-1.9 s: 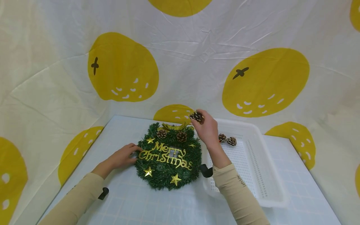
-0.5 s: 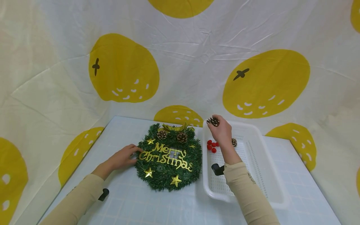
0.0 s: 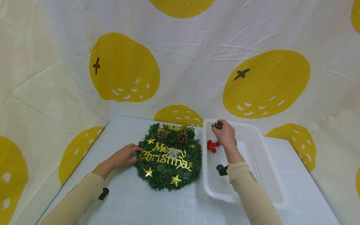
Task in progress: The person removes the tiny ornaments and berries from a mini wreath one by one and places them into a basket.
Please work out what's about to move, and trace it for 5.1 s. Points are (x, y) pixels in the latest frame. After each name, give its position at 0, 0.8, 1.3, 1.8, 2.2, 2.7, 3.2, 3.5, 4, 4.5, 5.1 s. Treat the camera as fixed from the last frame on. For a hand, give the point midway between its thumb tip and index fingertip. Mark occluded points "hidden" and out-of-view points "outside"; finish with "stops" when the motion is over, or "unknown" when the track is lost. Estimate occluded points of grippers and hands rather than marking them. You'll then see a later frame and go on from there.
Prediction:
white-tipped pine cone: (217, 126) (215, 131) (214, 132) (214, 134) (213, 138) stops
right hand: (216, 125) (213, 131) (214, 133) (212, 134) (213, 132) (209, 123) (198, 117) (190, 117) (182, 121) (180, 127) (181, 133)

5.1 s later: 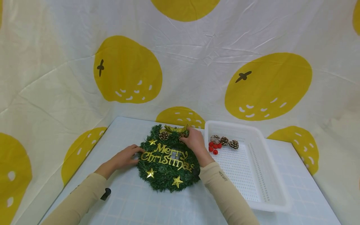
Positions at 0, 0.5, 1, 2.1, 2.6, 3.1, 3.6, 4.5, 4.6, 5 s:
white-tipped pine cone: (183, 136) (183, 136) (183, 137) (183, 135) (184, 129) (188, 125) (193, 123) (201, 120) (203, 120) (206, 119)
right hand: (183, 134) (182, 136) (182, 137) (181, 136) (180, 128) (184, 124) (188, 120) (197, 117) (199, 117) (202, 116)

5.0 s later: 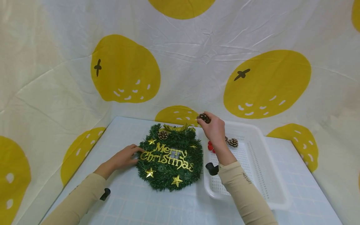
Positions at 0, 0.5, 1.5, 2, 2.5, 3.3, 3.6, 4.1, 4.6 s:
white-tipped pine cone: (205, 118) (211, 119) (222, 127) (222, 130) (216, 136) (213, 139) (213, 144) (222, 148) (222, 148)
right hand: (201, 115) (208, 117) (221, 125) (221, 129) (214, 135) (211, 138) (211, 138) (212, 133) (207, 122)

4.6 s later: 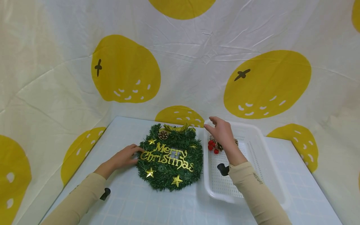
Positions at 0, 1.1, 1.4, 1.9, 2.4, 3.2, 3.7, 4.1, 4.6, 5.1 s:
right hand: (207, 122) (182, 119) (178, 121) (169, 127) (164, 132) (160, 136) (161, 136) (160, 136) (160, 135) (159, 133)

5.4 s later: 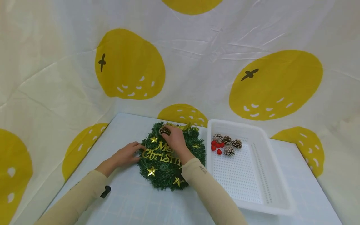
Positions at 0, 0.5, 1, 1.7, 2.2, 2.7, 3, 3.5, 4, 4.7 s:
white-tipped pine cone: (165, 131) (174, 125) (187, 118) (215, 119) (229, 124) (234, 132) (234, 136) (234, 139) (234, 141) (235, 143)
right hand: (163, 130) (171, 123) (182, 116) (212, 117) (227, 122) (233, 131) (234, 134) (234, 137) (234, 140) (246, 152)

